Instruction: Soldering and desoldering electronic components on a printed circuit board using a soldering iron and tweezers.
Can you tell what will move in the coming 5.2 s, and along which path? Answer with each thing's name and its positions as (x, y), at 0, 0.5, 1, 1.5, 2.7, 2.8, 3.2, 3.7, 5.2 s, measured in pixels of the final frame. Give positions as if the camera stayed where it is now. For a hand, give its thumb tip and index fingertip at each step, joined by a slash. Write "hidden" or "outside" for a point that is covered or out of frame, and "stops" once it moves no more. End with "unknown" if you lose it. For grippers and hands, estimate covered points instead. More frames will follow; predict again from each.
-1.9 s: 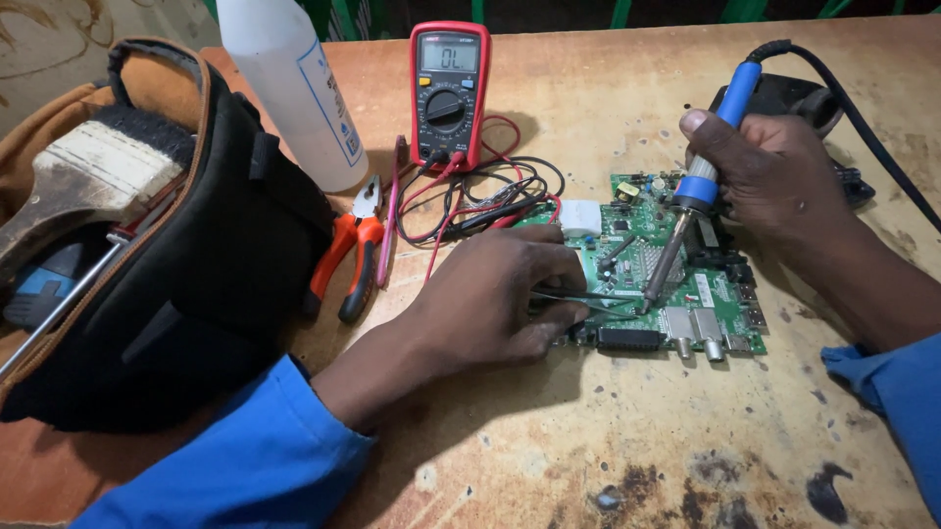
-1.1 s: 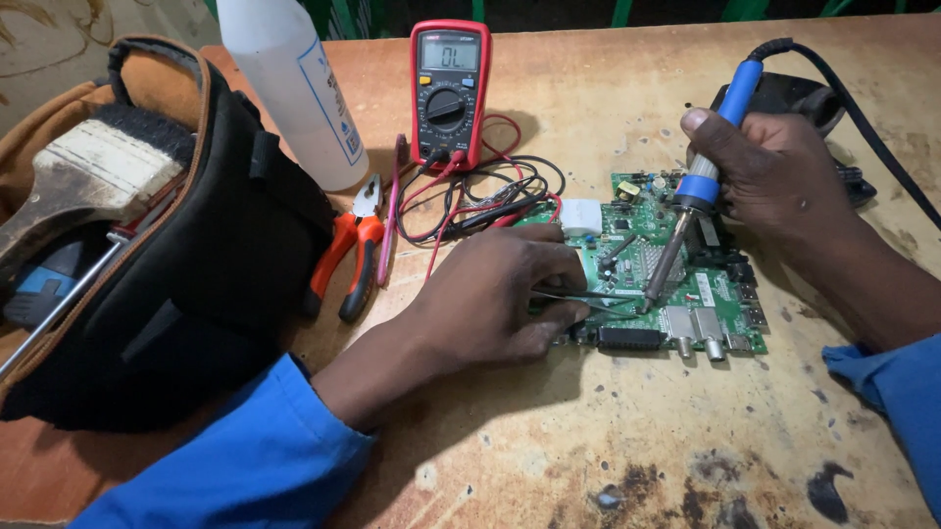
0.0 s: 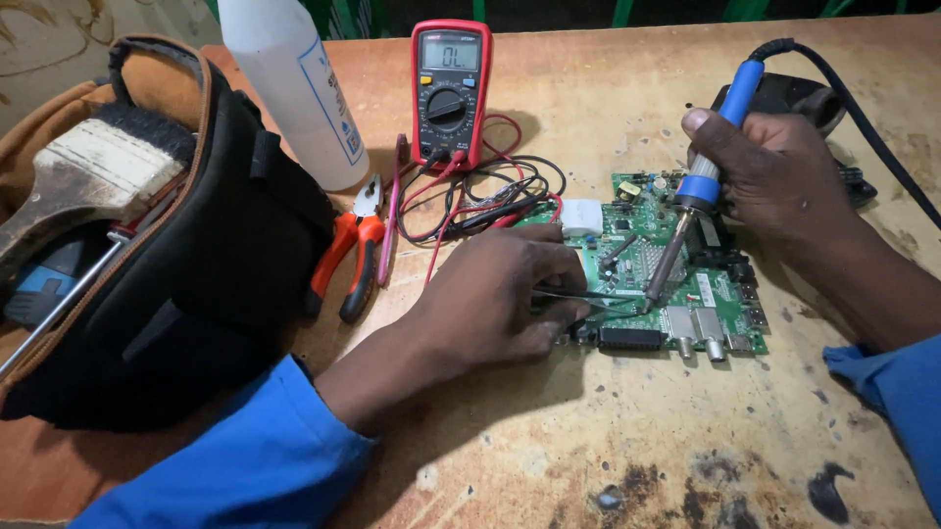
right hand: (689, 116)/(710, 174) (690, 114)/(723, 175) (692, 114)/(722, 175) (693, 114)/(715, 172) (692, 113)/(707, 173) (692, 113)/(717, 173) (692, 114)/(722, 173) (691, 115)/(723, 178) (669, 119)/(715, 176)

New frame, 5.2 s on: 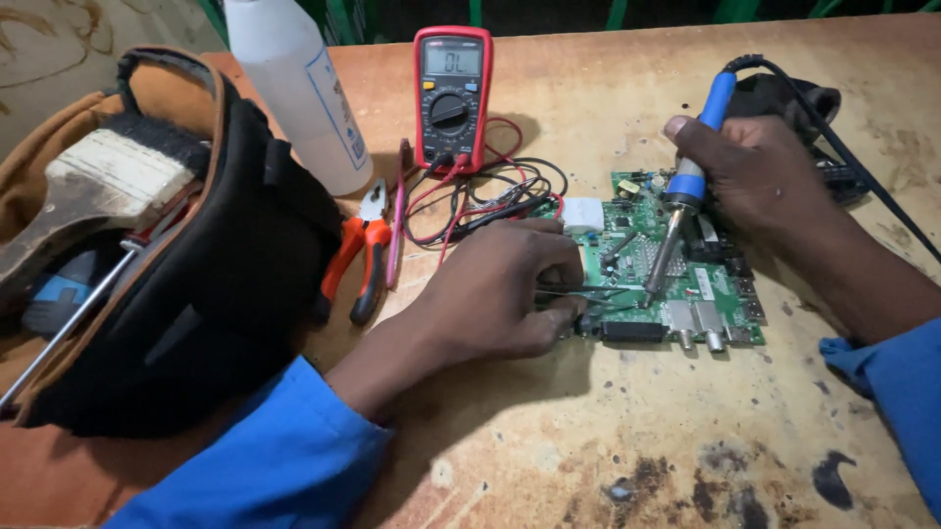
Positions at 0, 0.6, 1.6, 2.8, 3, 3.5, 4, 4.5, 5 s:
blue soldering iron: (687, 185) (679, 182) (664, 177) (671, 180) stops
left hand: (572, 311)/(564, 297) (572, 309)/(567, 296) (571, 298)/(566, 288) (578, 306)/(580, 288) (581, 307)/(585, 289) stops
right hand: (669, 120)/(715, 175) (655, 120)/(697, 172) (632, 117)/(675, 163) (646, 118)/(685, 163) (644, 118)/(687, 164) (644, 118)/(679, 166) (645, 117)/(687, 166) (645, 118)/(676, 164) (647, 117)/(687, 163)

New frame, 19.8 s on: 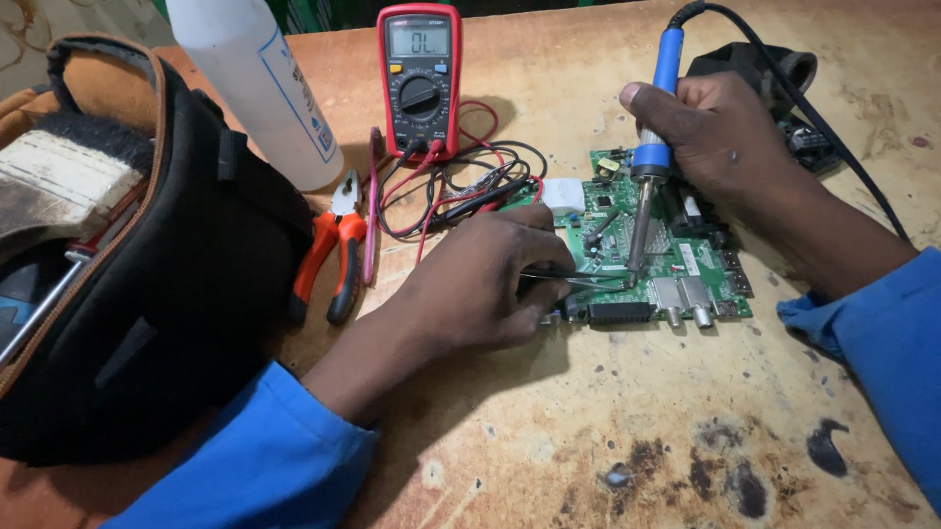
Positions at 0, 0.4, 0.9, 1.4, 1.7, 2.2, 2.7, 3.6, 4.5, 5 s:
left hand: (555, 293)/(565, 285) (555, 292)/(564, 285) (556, 291)/(566, 285) (554, 291)/(566, 284) (559, 292)/(568, 282) (556, 292)/(567, 282) (558, 291)/(552, 293) (550, 287)/(543, 297) (548, 296)/(561, 286) (533, 292)/(557, 293)

